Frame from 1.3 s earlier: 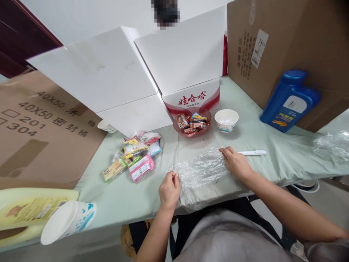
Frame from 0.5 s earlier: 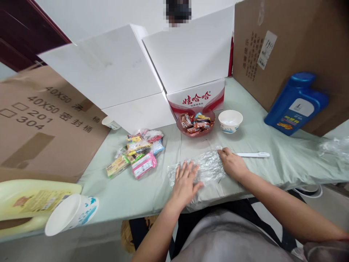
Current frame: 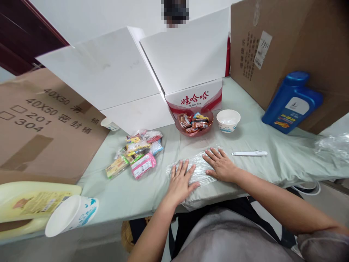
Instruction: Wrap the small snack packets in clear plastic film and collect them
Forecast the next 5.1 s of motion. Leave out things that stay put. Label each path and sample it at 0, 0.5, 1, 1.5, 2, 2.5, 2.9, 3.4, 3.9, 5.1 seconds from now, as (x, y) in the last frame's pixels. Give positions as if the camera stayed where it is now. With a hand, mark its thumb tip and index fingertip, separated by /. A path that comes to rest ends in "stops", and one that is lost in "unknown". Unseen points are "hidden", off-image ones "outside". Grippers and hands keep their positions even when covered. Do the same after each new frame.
clear plastic film sheet: (198, 170) (201, 173) (206, 179) (203, 174) (202, 173) (210, 181) (217, 191) (205, 172) (199, 166) (204, 161)
left hand: (196, 182)/(194, 165) (182, 203)/(184, 190) (175, 196)/(178, 196) (177, 178)/(174, 174) (183, 181)/(183, 173) (191, 180)/(188, 175) (202, 176)/(205, 167) (200, 195)/(198, 173) (197, 190)/(204, 181) (199, 159)/(202, 157)
right hand: (205, 172)/(202, 157) (225, 199)/(215, 176) (239, 182)/(233, 182) (228, 163)/(226, 159) (217, 177)/(214, 165) (236, 190)/(227, 180) (241, 213)/(232, 217) (200, 160)/(197, 158) (193, 154)/(192, 155) (206, 144)/(207, 141)

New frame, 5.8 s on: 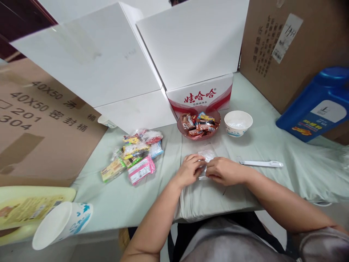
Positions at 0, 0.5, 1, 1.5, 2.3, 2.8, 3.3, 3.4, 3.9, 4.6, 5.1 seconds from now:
clear plastic film sheet: (206, 160) (209, 160) (209, 162) (211, 161) (206, 160) (206, 158) (199, 161) (199, 160) (201, 161) (209, 136) hidden
left hand: (202, 168)/(208, 163) (198, 166)/(205, 152) (203, 168)/(208, 163) (208, 170)/(212, 169) (205, 165)/(203, 160) (204, 164)/(198, 165) (198, 157)/(194, 156) (196, 156)/(191, 155) (196, 158)/(193, 157) (188, 155)/(189, 154) (189, 155)/(191, 156)
right hand: (210, 176)/(208, 180) (210, 155)/(210, 154) (210, 156)/(211, 154) (212, 152)/(213, 150) (208, 155)/(208, 155) (208, 153)/(209, 153) (202, 164)/(200, 151) (201, 166)/(199, 153) (205, 158)/(201, 155) (216, 140)/(210, 140) (239, 131)/(239, 126)

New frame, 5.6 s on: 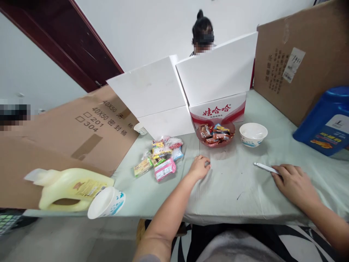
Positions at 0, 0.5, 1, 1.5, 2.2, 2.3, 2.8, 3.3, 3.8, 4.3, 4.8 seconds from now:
clear plastic film sheet: (160, 152) (162, 150) (224, 171) (219, 174) (219, 172) (219, 173) (224, 174) (219, 189) (226, 188) (224, 180) (224, 180)
yellow snack bar: hidden hidden (225, 169) (219, 170) (221, 168) (221, 168) (223, 166) (228, 166) (225, 170) (205, 158) (209, 130)
yellow and dark snack bars: hidden hidden (226, 175) (218, 177) (223, 177) (222, 176) (226, 175) (226, 174) (224, 178) (203, 171) (211, 163)
white utility knife: (270, 170) (270, 170) (271, 170) (275, 171) (280, 174) stops
left hand: (208, 164)/(209, 161) (161, 153)/(163, 148) (219, 179)/(223, 174) (212, 176)/(208, 162) (199, 166)/(198, 165) (193, 166)/(192, 165) (209, 185)/(213, 187) (225, 179)/(227, 169) (220, 183)/(223, 169) (204, 168)/(204, 163) (210, 138)/(211, 134)
right hand: (273, 172)/(272, 168) (272, 171)/(271, 168) (274, 172)/(271, 167) (229, 178)/(224, 174) (239, 176)/(234, 173) (233, 172)/(230, 164) (256, 185)/(250, 188) (232, 176)/(229, 175) (234, 160)/(232, 158) (232, 164)/(231, 163) (233, 164)/(231, 163)

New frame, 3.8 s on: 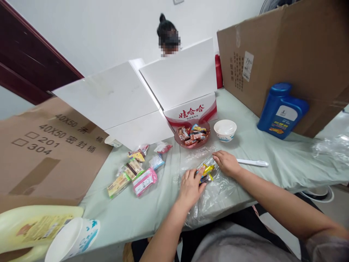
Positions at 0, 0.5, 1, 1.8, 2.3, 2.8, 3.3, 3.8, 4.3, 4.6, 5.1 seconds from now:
clear plastic film sheet: (208, 186) (207, 178) (207, 178) (203, 175) (209, 173) (207, 180) (204, 187) (205, 187) (207, 184) (204, 179) (206, 183)
yellow snack bar: (206, 168) (186, 161) (186, 132) stops
yellow and dark snack bars: (207, 176) (185, 174) (193, 164) (177, 136) (202, 133) stops
left hand: (203, 183)/(204, 168) (185, 171)/(185, 166) (188, 140)/(188, 135) (180, 143)/(179, 138) (203, 166)/(205, 160) (190, 189)/(193, 183) (191, 170)/(187, 168) (177, 158)/(177, 154) (186, 180)/(185, 173) (193, 234)/(194, 210) (180, 190)/(179, 187)
right hand: (213, 157)/(212, 155) (212, 161)/(211, 160) (213, 161)/(212, 160) (213, 161)/(212, 160) (213, 161)/(211, 157) (217, 172)/(216, 160) (211, 195)/(205, 178) (214, 198)/(208, 178) (233, 181)/(228, 171) (241, 206)/(232, 197) (236, 176)/(233, 179)

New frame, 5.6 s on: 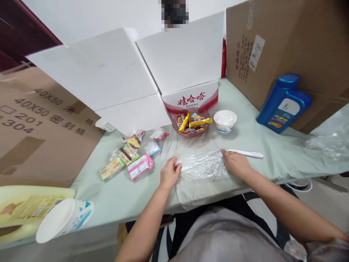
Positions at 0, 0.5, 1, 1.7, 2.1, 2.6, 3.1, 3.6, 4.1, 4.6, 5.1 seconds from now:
clear plastic film sheet: (202, 165) (202, 166) (198, 168) (201, 172) (203, 171) (202, 166) (201, 167) (209, 174) (205, 169) (198, 162) (192, 165)
left hand: (179, 165)/(177, 159) (176, 163)/(175, 159) (178, 164)/(178, 158) (177, 198)/(180, 189) (178, 190)/(180, 191) (176, 168)/(175, 166) (203, 182)/(197, 166) (204, 175)/(201, 168) (201, 193)/(208, 185) (200, 187)/(207, 174) (193, 186)/(196, 190)
right hand: (227, 158)/(222, 150) (224, 155)/(223, 149) (215, 160)/(212, 155) (233, 190)/(222, 180) (238, 173)/(233, 173) (225, 157)/(225, 156) (204, 189)/(201, 165) (242, 190)/(236, 189) (209, 168)/(203, 171) (190, 154)/(186, 153) (205, 161)/(204, 162)

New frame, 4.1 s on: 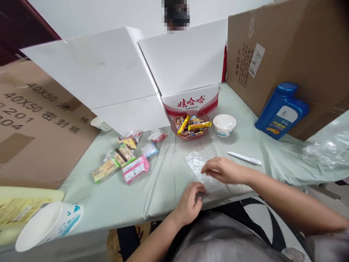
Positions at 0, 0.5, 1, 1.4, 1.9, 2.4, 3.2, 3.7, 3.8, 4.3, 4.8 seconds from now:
clear plastic film sheet: (203, 173) (196, 165) (190, 169) (199, 175) (201, 174) (203, 169) (201, 164) (201, 161) stops
left hand: (198, 198)/(206, 190) (197, 192)/(204, 179) (191, 192)/(193, 195) (211, 209)/(214, 202) (202, 198)/(201, 187) (202, 197)/(205, 186) (199, 167)/(200, 164) (194, 166)/(201, 166) (192, 166)/(199, 167) (198, 166)/(202, 165) (198, 166)/(202, 164)
right hand: (208, 173)/(201, 176) (188, 157)/(184, 156) (203, 166)/(202, 166) (210, 193)/(205, 201) (189, 161)/(186, 162) (193, 155)/(194, 154) (205, 175)/(202, 167) (203, 158)/(200, 159) (201, 153)/(199, 154) (199, 154)/(200, 154) (202, 156)/(198, 155)

